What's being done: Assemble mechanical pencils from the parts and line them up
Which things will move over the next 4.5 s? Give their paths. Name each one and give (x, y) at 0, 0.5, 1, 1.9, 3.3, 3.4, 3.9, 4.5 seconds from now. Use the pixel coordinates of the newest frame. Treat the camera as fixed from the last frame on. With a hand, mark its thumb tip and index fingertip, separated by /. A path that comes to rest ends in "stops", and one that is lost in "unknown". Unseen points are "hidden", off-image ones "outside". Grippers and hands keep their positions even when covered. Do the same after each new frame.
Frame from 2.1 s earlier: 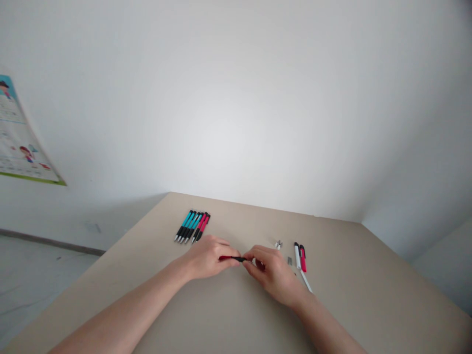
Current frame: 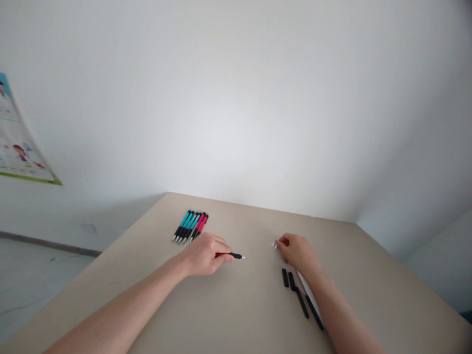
silver cone tip: (277, 242) (249, 247) (250, 248) (243, 254) (245, 260) (245, 261) (244, 259) hidden
left hand: (232, 257)/(224, 265) (233, 250)/(224, 258) (232, 250)/(224, 258) (233, 256)/(225, 261) (234, 260)/(228, 262) (234, 260)/(228, 264) (232, 259)/(230, 256) (232, 254)/(230, 259)
right hand: (281, 242)/(279, 246) (251, 247)/(249, 250) (252, 248)/(250, 252) (246, 254)/(242, 260) (245, 268)/(251, 279) (243, 268)/(250, 281) (243, 257)/(250, 281) (245, 256)/(256, 280)

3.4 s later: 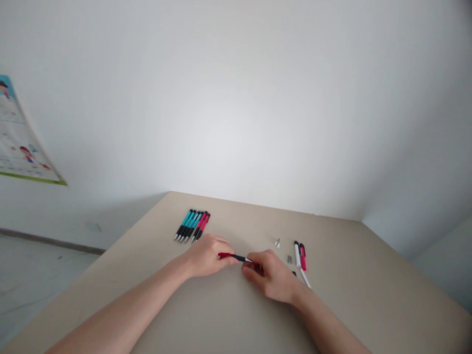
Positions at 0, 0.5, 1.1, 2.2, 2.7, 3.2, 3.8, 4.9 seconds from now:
pink pen with black grip: (229, 255) (230, 253) (236, 255) (234, 252) (235, 251) (236, 249) (237, 244) (233, 241)
left hand: (237, 259)/(231, 263) (236, 258)/(233, 255) (235, 254)/(233, 259) (233, 252)/(229, 259) (230, 250)/(229, 257) (229, 251)/(228, 252) (228, 241)/(227, 247) (227, 226)/(220, 219)
right hand: (247, 268)/(254, 281) (247, 257)/(254, 281) (248, 256)/(260, 280) (251, 250)/(268, 267) (253, 249)/(270, 266) (253, 248)/(270, 265) (255, 242)/(267, 268) (243, 264)/(245, 272)

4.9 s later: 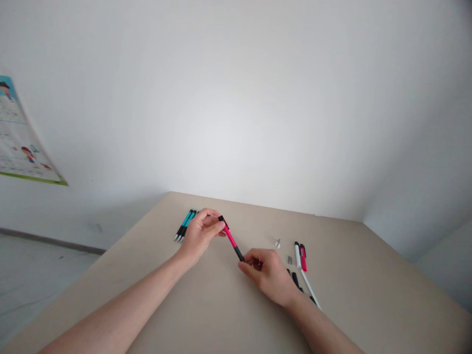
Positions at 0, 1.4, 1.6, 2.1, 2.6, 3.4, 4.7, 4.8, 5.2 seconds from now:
pink pen with black grip: (232, 241) (182, 209) (180, 211) (187, 211) (209, 235) (206, 233) (203, 245) (203, 243) (234, 242)
silver cone tip: hidden hidden hidden hidden (204, 253) (199, 252) (195, 264) (193, 262) (213, 271)
left hand: (226, 225)/(220, 219) (184, 210)/(183, 204) (182, 211)/(182, 212) (190, 209)/(190, 209) (212, 221)/(210, 220) (202, 223)/(210, 209) (212, 225)/(215, 222) (216, 223)/(220, 220) (241, 237)/(239, 224)
right hand: (242, 263)/(244, 272) (241, 272)/(246, 288) (242, 273)/(247, 288) (242, 273)/(246, 288) (241, 273)/(245, 289) (242, 274)/(245, 290) (241, 273)/(243, 287) (240, 273)/(242, 286) (236, 271)/(233, 260)

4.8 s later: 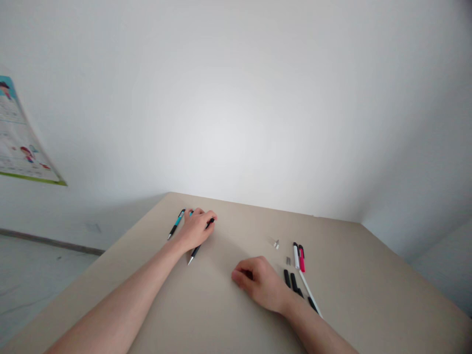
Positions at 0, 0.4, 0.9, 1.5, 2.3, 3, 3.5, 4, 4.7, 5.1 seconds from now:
pink pen with black grip: (200, 244) (230, 242) (238, 253) (235, 258) (237, 247) (239, 247) (237, 251) (232, 243) (208, 223) (206, 229)
pink pen with black grip: (202, 228) (202, 228) (204, 223) (203, 215) (219, 227) (218, 235) (223, 251) (218, 253) (204, 221) (199, 217)
silver cone tip: (190, 263) (209, 271) (239, 284) (240, 292) (238, 274) (239, 277) (238, 278) (228, 269) (211, 252) (202, 244)
left hand: (214, 223)/(217, 221) (237, 238)/(235, 225) (205, 217)/(207, 218) (203, 215)/(202, 217) (222, 223)/(222, 204) (225, 228)/(223, 207) (231, 243)/(230, 230) (234, 240)/(228, 247) (206, 226)/(203, 228) (199, 218)/(196, 222)
right hand: (237, 274)/(238, 286) (232, 271)/(230, 260) (241, 269)/(244, 277) (241, 273)/(244, 281) (239, 264)/(240, 273) (240, 263)/(242, 272) (241, 262)/(243, 272) (235, 256)/(235, 269) (234, 267)/(229, 267) (234, 267)/(229, 270)

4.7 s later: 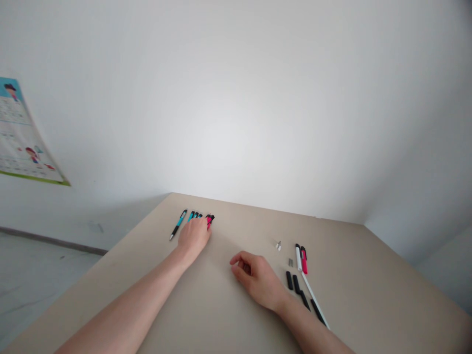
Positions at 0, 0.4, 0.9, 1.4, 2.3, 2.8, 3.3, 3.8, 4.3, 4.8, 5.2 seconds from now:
pink pen with black grip: (210, 223) (208, 229) (208, 229) (208, 229) (207, 219) (207, 219) (201, 227) stops
pink pen with black grip: (206, 221) (201, 217) (185, 216) (184, 216) (210, 231) (209, 233) (213, 233) (225, 241) (230, 239) (230, 234) (232, 245)
silver cone tip: (213, 253) (205, 245) (205, 245) (205, 245) hidden hidden hidden hidden hidden hidden hidden
left hand: (208, 227)/(206, 229) (201, 219)/(198, 222) (184, 221)/(183, 223) (186, 220)/(182, 222) (208, 234)/(214, 230) (205, 239)/(212, 233) (226, 217)/(231, 233) (235, 240)/(238, 235) (240, 241)/(235, 239) (236, 232)/(233, 232) (230, 240)/(234, 249)
right hand: (236, 268)/(232, 268) (237, 268)/(232, 271) (236, 269)/(231, 271) (238, 271)/(232, 273) (238, 270)/(232, 274) (238, 270)/(233, 274) (233, 268)/(231, 273) (238, 254)/(236, 271) (245, 247)/(246, 270) (245, 247)/(248, 272) (242, 254)/(243, 277)

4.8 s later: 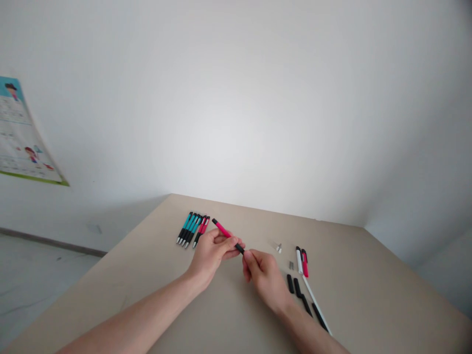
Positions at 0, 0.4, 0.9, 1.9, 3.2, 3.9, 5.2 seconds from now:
pink pen with black grip: (230, 237) (231, 248) (234, 255) (233, 257) (232, 258) (229, 253) (235, 257)
black pen grip section: hidden hidden (242, 256) (241, 257) (240, 258) (251, 247) hidden
left hand: (236, 235)/(232, 234) (229, 243)/(233, 252) (225, 256)/(226, 264) (230, 256)/(232, 266) (231, 258)/(228, 273) (231, 251)/(231, 263) (242, 255)/(237, 273)
right hand: (245, 250)/(248, 276) (242, 257)/(243, 281) (248, 257)/(250, 271) (247, 250)/(246, 256) (247, 253)/(244, 259) (257, 239)/(256, 248) (243, 249)/(243, 260)

